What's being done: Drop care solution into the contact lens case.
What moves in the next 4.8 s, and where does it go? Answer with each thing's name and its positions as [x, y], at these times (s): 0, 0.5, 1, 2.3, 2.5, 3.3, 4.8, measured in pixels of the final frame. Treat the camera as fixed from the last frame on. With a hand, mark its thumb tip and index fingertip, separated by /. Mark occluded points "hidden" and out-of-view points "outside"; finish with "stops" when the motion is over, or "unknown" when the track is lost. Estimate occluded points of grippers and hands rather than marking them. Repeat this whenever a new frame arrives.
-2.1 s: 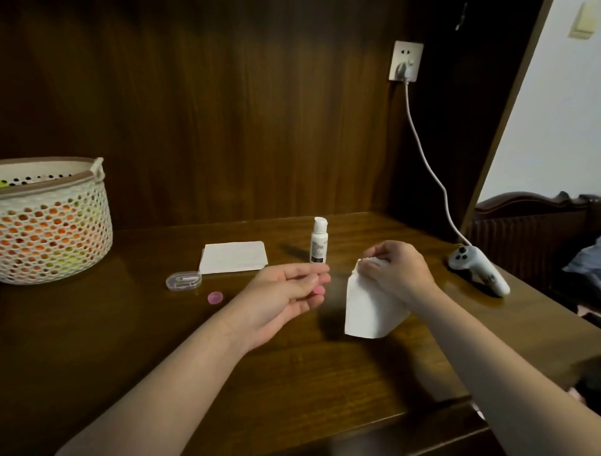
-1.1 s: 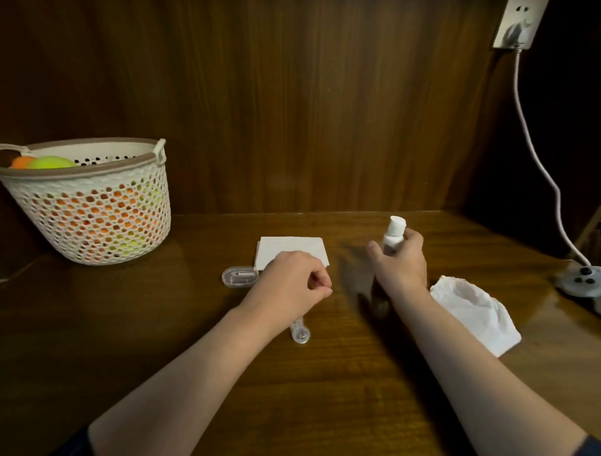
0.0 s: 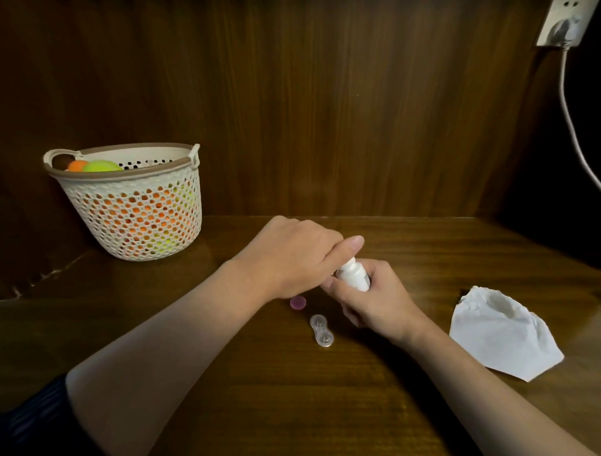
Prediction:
white care solution bottle: [355, 278] [358, 280] [377, 267] [368, 270] [365, 272] [365, 272] [353, 266]
clear two-well contact lens case: [321, 331] [321, 331] [321, 331] [307, 324] [300, 325] [312, 326] [312, 326]
pink lens case lid: [298, 303] [298, 303] [300, 303] [312, 287] [312, 287] [312, 287] hidden
left hand: [363, 236]/[331, 266] [352, 214]/[320, 264] [302, 295]/[308, 281] [320, 335]/[325, 320] [315, 337]/[317, 323] [313, 301]/[323, 295] [353, 281]/[331, 222]
right hand: [320, 279]/[340, 301] [323, 289]/[350, 308] [340, 284]/[361, 284] [336, 281]/[353, 284] [331, 285]/[349, 287] [330, 284]/[346, 286] [376, 228]/[363, 245]

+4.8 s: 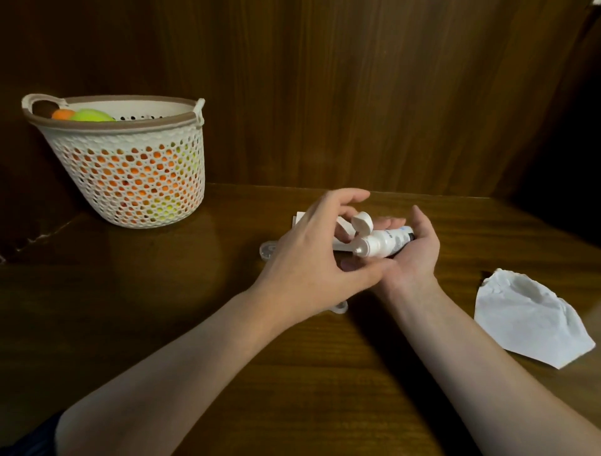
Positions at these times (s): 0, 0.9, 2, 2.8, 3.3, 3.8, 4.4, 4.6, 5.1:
white care solution bottle: [385, 243] [371, 261] [367, 263] [365, 263] [365, 264] [364, 264] [365, 260] [362, 249] [342, 248]
left hand: [388, 259]/[365, 192] [323, 262]/[325, 262] [326, 279]/[327, 275] [329, 281]/[328, 278] [331, 281]/[329, 280] [331, 282]/[329, 280] [329, 279]/[328, 278] [321, 268]/[323, 266] [306, 275]/[310, 272]
right hand: [406, 203]/[393, 220] [386, 218]/[379, 237] [378, 216]/[375, 237] [373, 219]/[373, 239] [371, 221]/[372, 239] [370, 221]/[372, 240] [373, 216]/[369, 234] [371, 203]/[365, 223] [348, 203]/[347, 221]

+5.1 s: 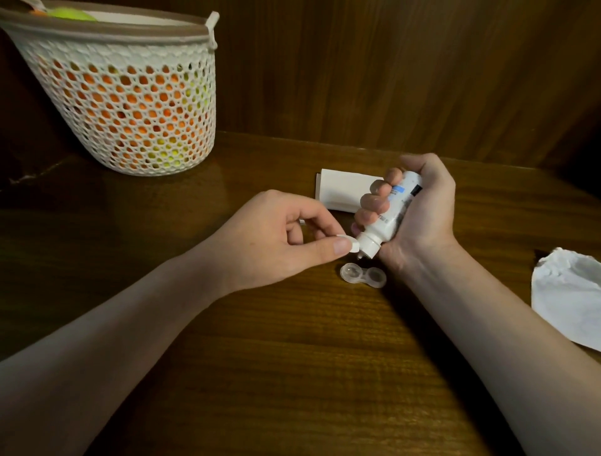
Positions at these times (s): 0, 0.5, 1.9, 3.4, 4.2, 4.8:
white care solution bottle: [391, 213] [386, 219] [382, 221] [381, 221] [420, 215] [409, 225]
left hand: [348, 243]/[349, 240] [349, 249]/[347, 245] [348, 252]/[346, 247] [344, 254]/[343, 250] [371, 244]/[370, 241] [366, 256]/[365, 252]
right hand: [397, 160]/[398, 181] [388, 169]/[389, 189] [383, 171]/[387, 190] [383, 172]/[386, 191] [425, 161]/[425, 183] [407, 176]/[412, 195]

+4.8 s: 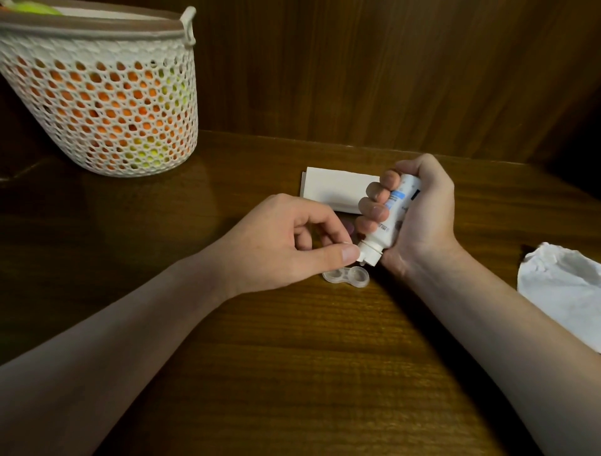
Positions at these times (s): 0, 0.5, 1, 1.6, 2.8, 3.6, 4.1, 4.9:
white care solution bottle: [391, 219] [388, 220] [388, 220] [388, 220] [365, 209] [360, 215] stops
left hand: [347, 252]/[347, 249] [349, 252]/[345, 251] [349, 253]/[345, 251] [345, 255]/[345, 251] [322, 247]/[324, 242] [326, 247]/[325, 247] stops
right hand: [390, 168]/[394, 188] [385, 170]/[393, 188] [387, 171]/[392, 188] [387, 170]/[392, 188] [367, 155]/[368, 180] [359, 162]/[362, 187] stops

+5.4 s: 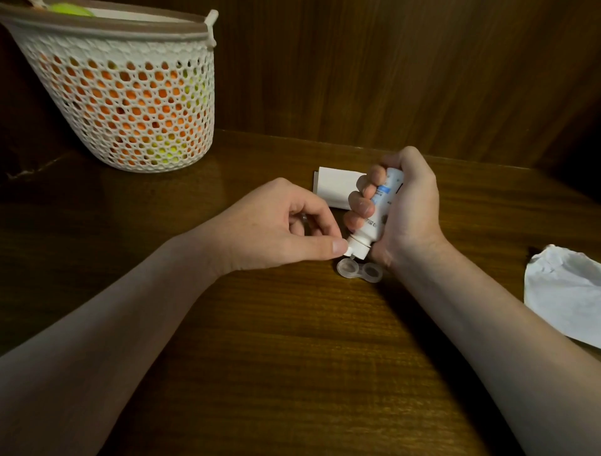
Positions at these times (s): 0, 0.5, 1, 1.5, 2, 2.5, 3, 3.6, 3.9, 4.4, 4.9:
white care solution bottle: [377, 212] [413, 201] [408, 215] [406, 214] [406, 214] [406, 213] [407, 213] [407, 207] [381, 200] [384, 207] [383, 208]
left hand: [346, 243]/[344, 244] [361, 237]/[364, 231] [362, 250]/[365, 245] [360, 250]/[363, 244] [361, 251]/[362, 244] [359, 251]/[362, 245] [359, 251]/[363, 244] [355, 246]/[359, 239] [334, 236]/[336, 234] [337, 243]/[339, 239] [338, 244]/[338, 239]
right hand: [376, 162]/[381, 185] [419, 147]/[417, 171] [411, 164]/[411, 187] [407, 164]/[410, 186] [407, 163]/[411, 185] [407, 161]/[412, 185] [407, 161]/[411, 184] [411, 153]/[407, 177] [386, 144]/[383, 170] [388, 156]/[387, 178] [386, 160]/[386, 180]

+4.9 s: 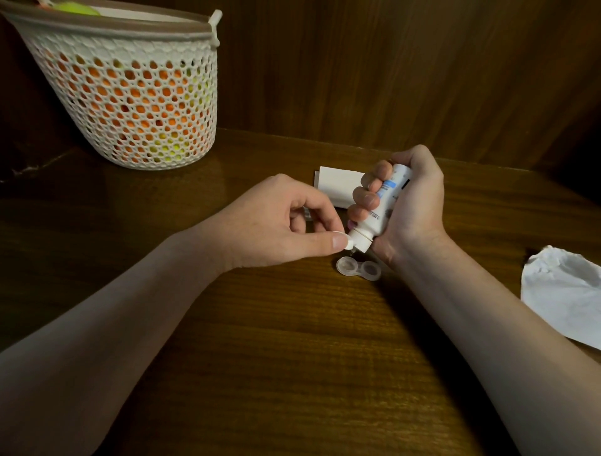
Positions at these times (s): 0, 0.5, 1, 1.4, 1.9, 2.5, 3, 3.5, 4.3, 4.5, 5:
white care solution bottle: [382, 207] [382, 207] [382, 207] [382, 207] [395, 203] [403, 211] stops
left hand: [338, 241]/[338, 237] [337, 240]/[338, 238] [336, 241]/[338, 238] [338, 242]/[339, 239] [350, 237]/[352, 234] [364, 249]/[366, 246] stops
right hand: [385, 159]/[385, 179] [387, 159]/[388, 179] [387, 158]/[389, 178] [387, 159]/[388, 179] [396, 154]/[396, 170] [400, 160]/[403, 181] stops

